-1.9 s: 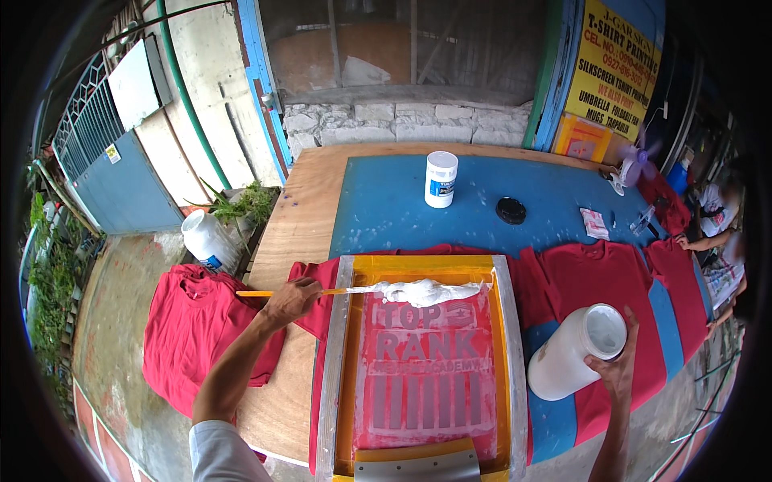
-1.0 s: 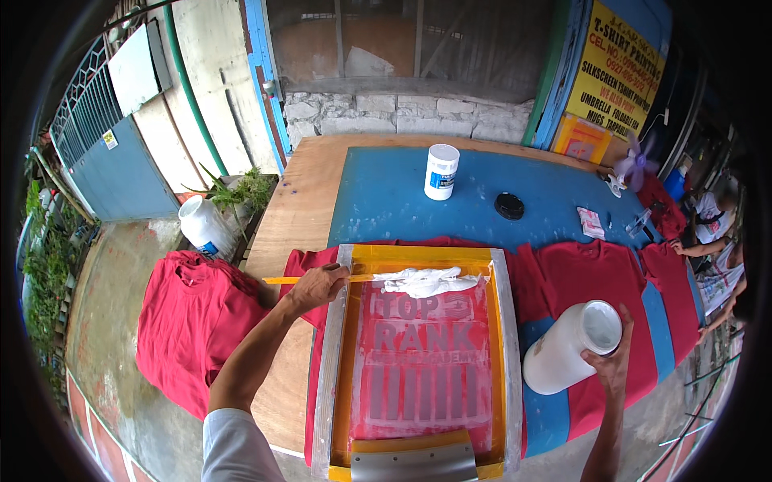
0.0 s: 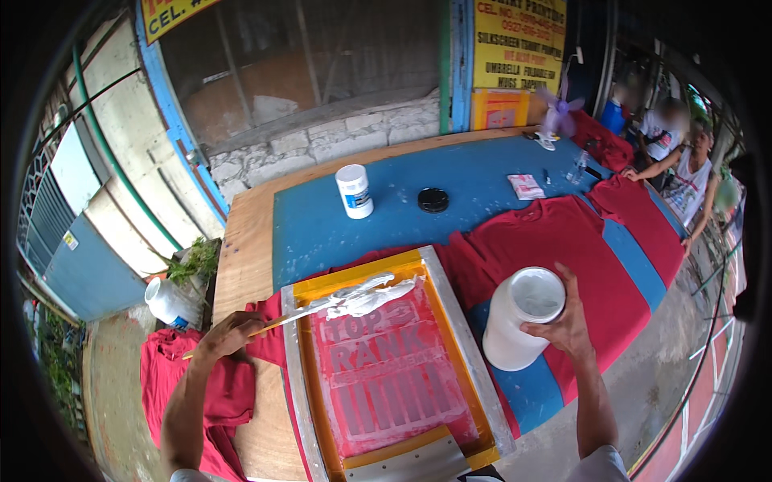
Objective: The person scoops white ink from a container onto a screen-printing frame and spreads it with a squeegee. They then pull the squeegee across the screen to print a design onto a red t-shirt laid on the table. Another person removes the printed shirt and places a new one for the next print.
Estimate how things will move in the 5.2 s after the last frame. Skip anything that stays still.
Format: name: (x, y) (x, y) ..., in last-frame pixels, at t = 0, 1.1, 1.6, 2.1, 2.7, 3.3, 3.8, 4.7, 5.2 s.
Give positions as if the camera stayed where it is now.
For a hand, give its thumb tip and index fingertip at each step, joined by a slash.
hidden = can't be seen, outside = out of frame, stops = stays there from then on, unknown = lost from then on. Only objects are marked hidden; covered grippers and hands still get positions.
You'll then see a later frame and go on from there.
yellow ruler with white-coated end: (289, 318) (505, 275) (499, 287) (486, 278) (457, 272) (415, 270) (298, 311) (313, 319) (308, 315)
left hand: (259, 332)/(261, 336) (500, 278)/(491, 273) (491, 273)/(471, 276) (482, 267)/(451, 266) (448, 260)/(413, 265) (393, 258)/(363, 266) (269, 313)/(261, 325) (288, 328)/(286, 324) (282, 322)/(279, 318)
right hand: (518, 330)/(556, 262) (504, 337)/(541, 272) (505, 338)/(540, 274) (506, 337)/(539, 273) (507, 335)/(541, 271) (508, 334)/(545, 267) (519, 329)/(555, 264) (533, 327)/(568, 261) (535, 328)/(571, 261)

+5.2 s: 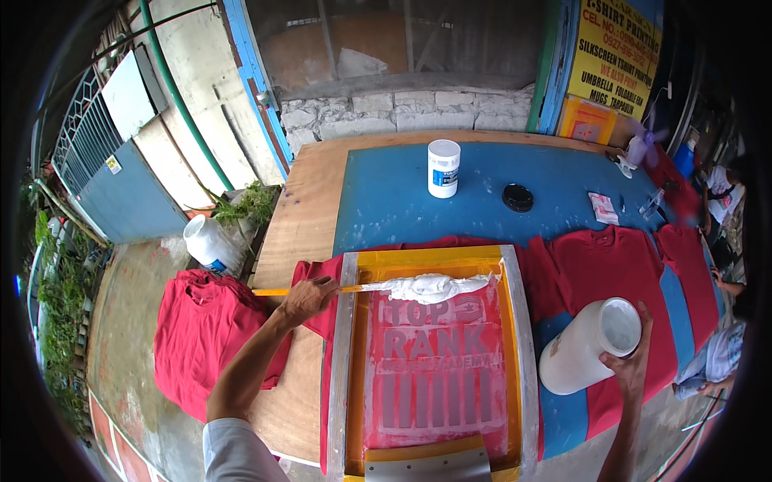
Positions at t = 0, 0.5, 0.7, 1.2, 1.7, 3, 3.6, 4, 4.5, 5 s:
yellow ruler with white-coated end: (367, 288) (362, 286) (361, 287) (355, 283) (360, 297) (605, 298) (584, 311) (582, 296) (557, 286) (524, 277)
left hand: (336, 289)/(333, 285) (328, 291)/(325, 286) (328, 291)/(325, 287) (325, 288)/(321, 284) (329, 308)/(332, 304) (601, 301)/(595, 294) (588, 297)/(565, 295) (585, 285)/(559, 276) (557, 272)/(524, 266) (523, 262)/(486, 261)
right hand: (600, 359)/(643, 300) (599, 358)/(642, 299) (600, 359)/(641, 300) (600, 358)/(641, 300) (598, 357)/(638, 299) (574, 360)/(616, 303) stops

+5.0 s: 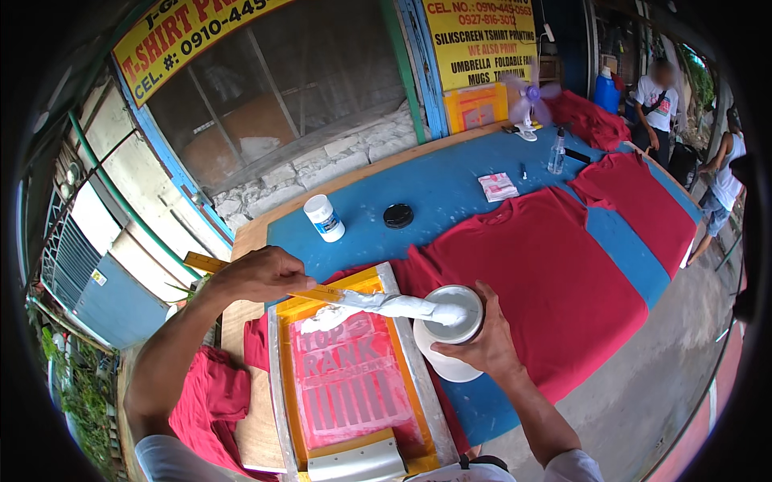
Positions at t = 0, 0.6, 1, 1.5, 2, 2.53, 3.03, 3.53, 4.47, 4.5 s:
yellow ruler with white-coated end: (327, 294) (272, 328) (306, 331) (308, 329) (309, 325) (304, 322) (300, 323) (289, 326) (268, 297) (273, 292)
left hand: (311, 285)/(293, 292) (254, 331)/(251, 338) (296, 336)/(294, 333) (298, 334)/(295, 331) (287, 332)/(289, 329) (293, 330)/(290, 328) (292, 327)/(289, 323) (280, 331)/(278, 328) (234, 300)/(226, 303) (241, 294)/(231, 296)
right hand: (433, 350)/(480, 283) (447, 347)/(491, 279) (451, 350)/(499, 279) (451, 351)/(499, 280) (444, 350)/(491, 282) (453, 351)/(499, 281) (455, 351)/(503, 279) (455, 351)/(504, 281) (439, 351)/(484, 283) (437, 351)/(483, 283)

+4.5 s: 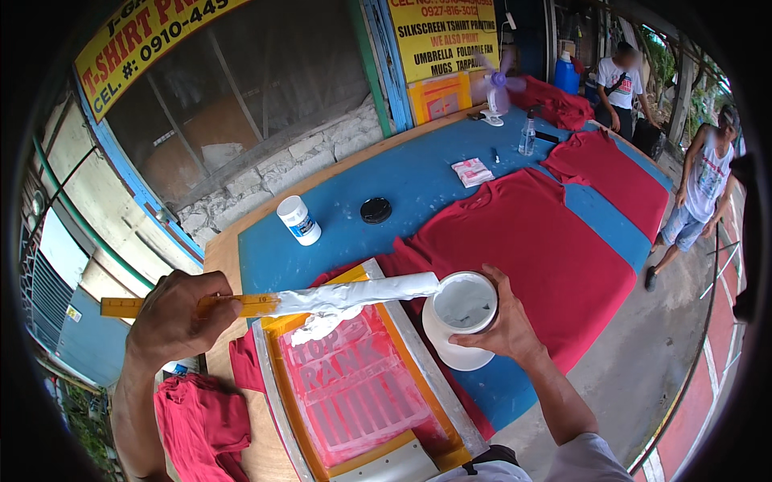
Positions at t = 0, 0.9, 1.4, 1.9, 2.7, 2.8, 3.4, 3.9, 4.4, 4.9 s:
yellow ruler with white-coated end: (268, 304) (429, 284) (418, 301) (398, 296) (353, 310) (344, 312) (289, 338) (261, 365) (282, 350) (281, 349)
left hand: (232, 311)/(220, 314) (429, 272)/(409, 274) (409, 290)/(388, 297) (389, 285)/(360, 295) (337, 300)/(307, 316) (328, 301)/(301, 318) (254, 341)/(249, 357) (239, 380)/(237, 381) (263, 362)/(261, 360) (262, 363)/(259, 361)
right hand: (450, 341)/(485, 265) (442, 345)/(472, 276) (443, 344)/(473, 274) (443, 346)/(477, 274) (445, 347)/(481, 272) (446, 346)/(481, 273) (457, 339)/(489, 268) (472, 333)/(504, 257) (479, 332)/(511, 254) (482, 331)/(515, 253)

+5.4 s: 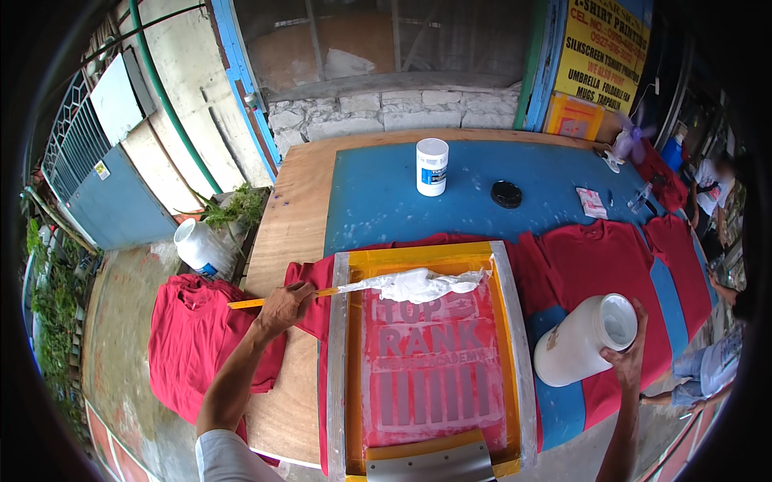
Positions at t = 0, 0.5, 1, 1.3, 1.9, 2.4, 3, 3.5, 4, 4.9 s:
yellow ruler with white-coated end: (346, 289) (359, 290) (376, 303) (371, 321) (468, 269) (631, 277) (595, 310) (585, 297) (573, 289) (490, 288)
left hand: (315, 296)/(312, 292) (330, 295)/(327, 292) (359, 306)/(355, 307) (347, 324)/(343, 337) (427, 266)/(418, 263) (633, 290)/(626, 282) (595, 301)/(585, 300) (591, 289)/(569, 286) (576, 278)/(552, 273) (471, 276)/(436, 289)
right hand: (601, 353)/(635, 297) (602, 355)/(635, 298) (601, 355)/(635, 298) (598, 355)/(631, 298) (579, 354)/(619, 298) (576, 354)/(612, 300) (573, 359)/(614, 301) (573, 358)/(616, 301) stops

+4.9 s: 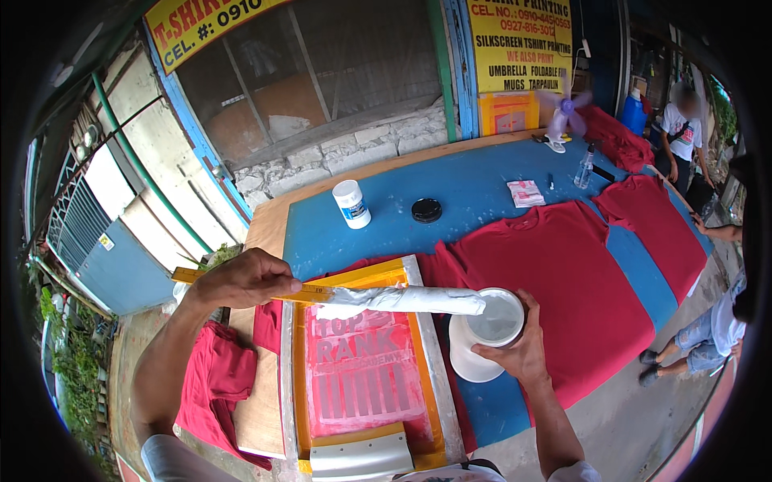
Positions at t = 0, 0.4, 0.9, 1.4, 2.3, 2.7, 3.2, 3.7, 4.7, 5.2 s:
yellow ruler with white-coated end: (326, 295) (294, 317) (319, 315) (318, 315) (316, 316) (315, 316) (311, 316) (309, 315) (287, 315) (372, 266)
left hand: (297, 287)/(286, 299) (279, 317)/(273, 322) (310, 322)/(307, 317) (310, 321)/(307, 315) (308, 321)/(306, 313) (305, 320)/(302, 315) (300, 320)/(297, 317) (297, 320)/(294, 317) (258, 320)/(255, 325) (352, 257)/(334, 255)
right hand: (472, 349)/(520, 291) (481, 350)/(530, 288) (489, 352)/(538, 288) (492, 348)/(542, 285) (496, 349)/(546, 285) (497, 350)/(546, 285) (501, 349)/(550, 285) (501, 350)/(550, 285) (482, 351)/(532, 289) (468, 351)/(518, 290)

